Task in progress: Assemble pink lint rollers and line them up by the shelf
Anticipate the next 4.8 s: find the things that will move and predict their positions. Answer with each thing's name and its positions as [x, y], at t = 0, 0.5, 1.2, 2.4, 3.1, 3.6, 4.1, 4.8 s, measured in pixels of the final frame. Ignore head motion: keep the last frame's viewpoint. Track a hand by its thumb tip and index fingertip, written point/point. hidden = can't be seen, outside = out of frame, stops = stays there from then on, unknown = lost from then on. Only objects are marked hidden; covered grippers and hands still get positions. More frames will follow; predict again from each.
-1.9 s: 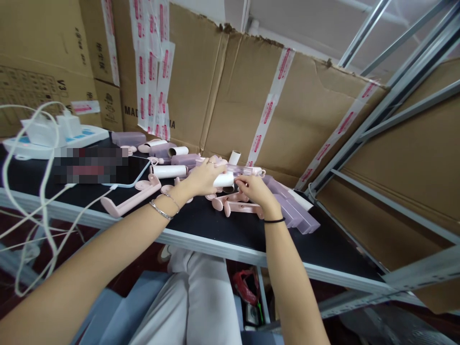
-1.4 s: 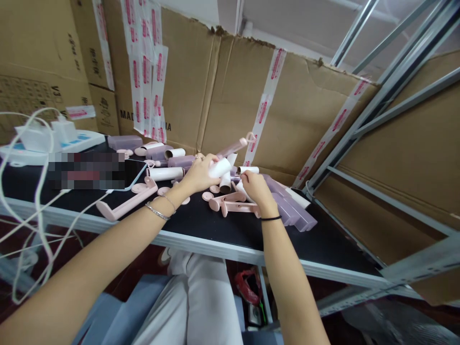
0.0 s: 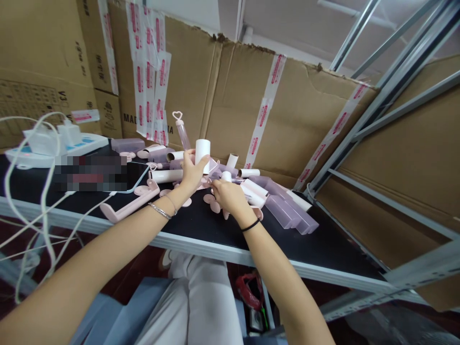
white lint paper roll: [203, 155] [223, 180] [234, 190] [226, 191] stops
translucent pink stick with heart loop: [183, 134] [246, 148] [231, 155] [240, 159] hidden hidden hidden hidden
pink plastic roller frame: hidden [223, 155] [211, 165] [216, 150] [207, 156] [223, 167] [222, 171] [222, 171]
thin pen-like tool: hidden hidden hidden hidden hidden [237, 179] [228, 178] [227, 177]
left hand: [206, 157]/[197, 151] [228, 188]/[228, 172] [213, 168]/[214, 169] [216, 159]/[211, 153] [222, 160]/[212, 162] [232, 178]/[226, 184] [230, 179]/[222, 188] [227, 180]/[221, 185]
right hand: [214, 186]/[212, 188] [234, 171]/[236, 167] [244, 178]/[249, 183] [254, 166]/[258, 161] [216, 205]/[216, 201] [240, 181]/[238, 179] [232, 180]/[230, 185] [233, 183]/[233, 186]

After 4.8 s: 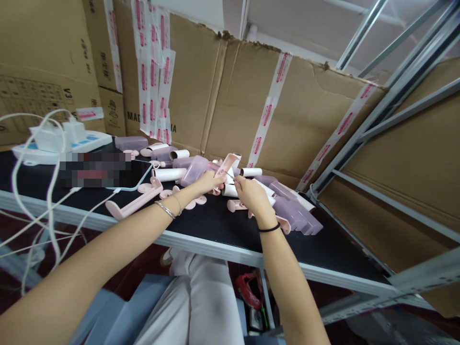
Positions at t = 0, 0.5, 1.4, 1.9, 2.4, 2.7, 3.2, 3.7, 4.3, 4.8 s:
pink plastic roller frame: [226, 171] [226, 173] [224, 171] [223, 175] [223, 175] [223, 171] [230, 169] [228, 178] [222, 182] [222, 182]
thin pen-like tool: [231, 176] [231, 178] [229, 178] [229, 181] [230, 179] [247, 172] [332, 183] [324, 208] [336, 237] [336, 237]
left hand: [231, 179]/[224, 184] [230, 174]/[224, 185] [225, 174]/[223, 184] [226, 180]/[220, 187] [224, 183]/[223, 185] [225, 181]/[222, 185] [224, 180]/[221, 175] [224, 186]/[217, 179] [237, 163]/[235, 163] [223, 180]/[223, 179]
right hand: [236, 182]/[236, 185] [237, 183]/[237, 188] [234, 184]/[235, 186] [238, 188]/[236, 188] [235, 185]/[237, 187] [250, 179]/[251, 181] [337, 194]/[334, 191] [329, 212]/[332, 214] [254, 172]/[251, 172] [245, 182]/[243, 185]

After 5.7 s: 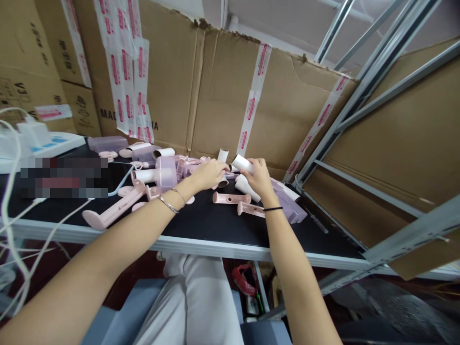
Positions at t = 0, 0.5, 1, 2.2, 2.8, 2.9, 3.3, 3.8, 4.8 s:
white lint paper roll: [243, 165] [244, 162] [248, 162] [218, 142] [208, 149] [209, 150] [217, 161] [217, 165] [229, 182]
round pink end cap: [190, 199] [188, 200] [210, 176] [200, 147] hidden hidden hidden hidden hidden
round pink end cap: [175, 203] [175, 203] [175, 203] [175, 203] [189, 207] [190, 207] [239, 161] [231, 166] [234, 167]
left hand: [223, 174]/[227, 174] [200, 193]/[194, 186] [212, 186]/[211, 182] [213, 148]/[207, 139] [203, 148]/[197, 147] [203, 148]/[198, 148] [209, 152]/[209, 155] [207, 152]/[208, 156] [231, 204]/[240, 161]
right hand: [242, 170]/[246, 161] [246, 164]/[249, 160] [248, 159]/[245, 160] [211, 178]/[209, 175] [190, 213]/[187, 207] [191, 214]/[187, 208] [236, 166]/[238, 154] [230, 170]/[230, 157] [238, 166]/[229, 163]

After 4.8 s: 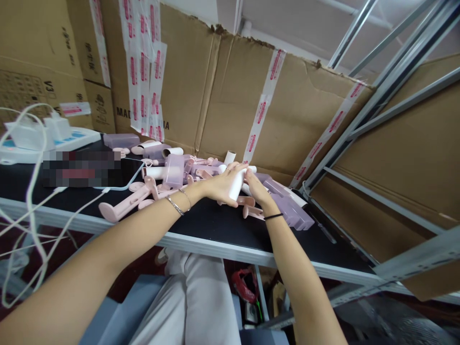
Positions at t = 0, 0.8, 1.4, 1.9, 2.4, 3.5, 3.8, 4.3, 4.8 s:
white lint paper roll: [237, 183] [226, 163] [227, 169] [225, 167] [225, 168] [217, 161] [219, 162] [226, 174] [228, 184]
pink plastic roller frame: [246, 200] [247, 171] [238, 169] [235, 166] [235, 167] [228, 161] [230, 161] [234, 175] [234, 190]
left hand: [237, 205]/[249, 163] [232, 170]/[225, 143] [236, 171]/[232, 150] [233, 168]/[229, 147] [231, 170]/[229, 149] [225, 157]/[220, 146] [227, 154]/[219, 142] [237, 163]/[233, 157] [240, 173]/[238, 170]
right hand: [247, 168]/[237, 165] [248, 167]/[246, 170] [240, 167]/[234, 164] [235, 170]/[234, 160] [232, 170]/[233, 164] [224, 174]/[225, 175] [226, 173]/[225, 176] [241, 170]/[239, 163] [241, 172]/[234, 166]

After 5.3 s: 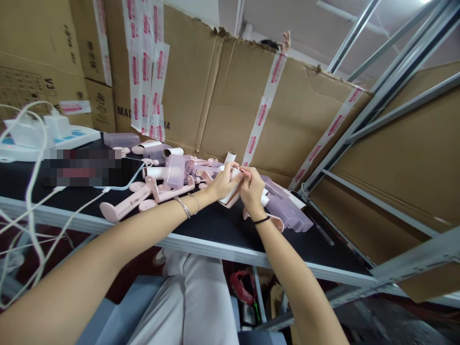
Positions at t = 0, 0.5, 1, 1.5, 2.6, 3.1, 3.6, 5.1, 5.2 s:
white lint paper roll: [231, 185] [233, 178] [234, 179] [221, 174] hidden hidden hidden [239, 169] [239, 169]
pink plastic roller frame: [236, 192] [234, 189] [236, 188] [230, 174] hidden hidden hidden [251, 167] [251, 167]
translucent purple roller cover: [174, 170] [174, 170] [174, 170] [174, 170] [174, 170] [174, 170] [174, 170] [227, 169] [228, 169]
left hand: [243, 174]/[240, 168] [242, 179]/[239, 166] [243, 185]/[241, 169] [229, 161]/[224, 157] unknown
right hand: [246, 171]/[237, 170] [247, 170]/[238, 167] [250, 168]/[242, 166] [270, 204]/[275, 199] [263, 186]/[267, 183] [245, 176]/[245, 183] [238, 178]/[232, 177] [244, 171]/[239, 164] [244, 171]/[239, 164]

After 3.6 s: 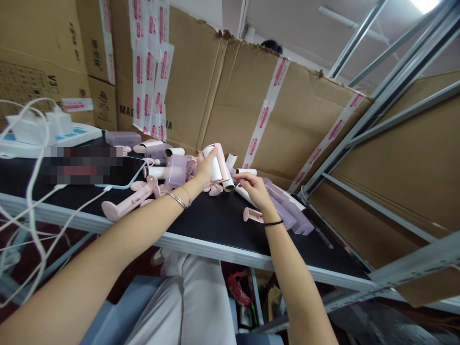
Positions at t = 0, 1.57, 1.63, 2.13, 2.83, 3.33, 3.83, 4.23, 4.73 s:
white lint paper roll: hidden [241, 171] [241, 171] [237, 173] [229, 175] [218, 163] [211, 156] stops
pink plastic roller frame: hidden [253, 169] [253, 169] [248, 173] [236, 175] [227, 162] [218, 154] stops
translucent purple roller cover: [176, 170] [230, 170] [231, 170] [229, 171] [225, 175] [216, 163] [208, 156] stops
right hand: [240, 180]/[234, 178] [247, 173]/[241, 165] [247, 173]/[241, 166] [243, 174]/[237, 164] [250, 173]/[247, 169] [245, 183]/[243, 178] [208, 200]/[204, 189] [213, 199]/[208, 199] [220, 190]/[218, 188]

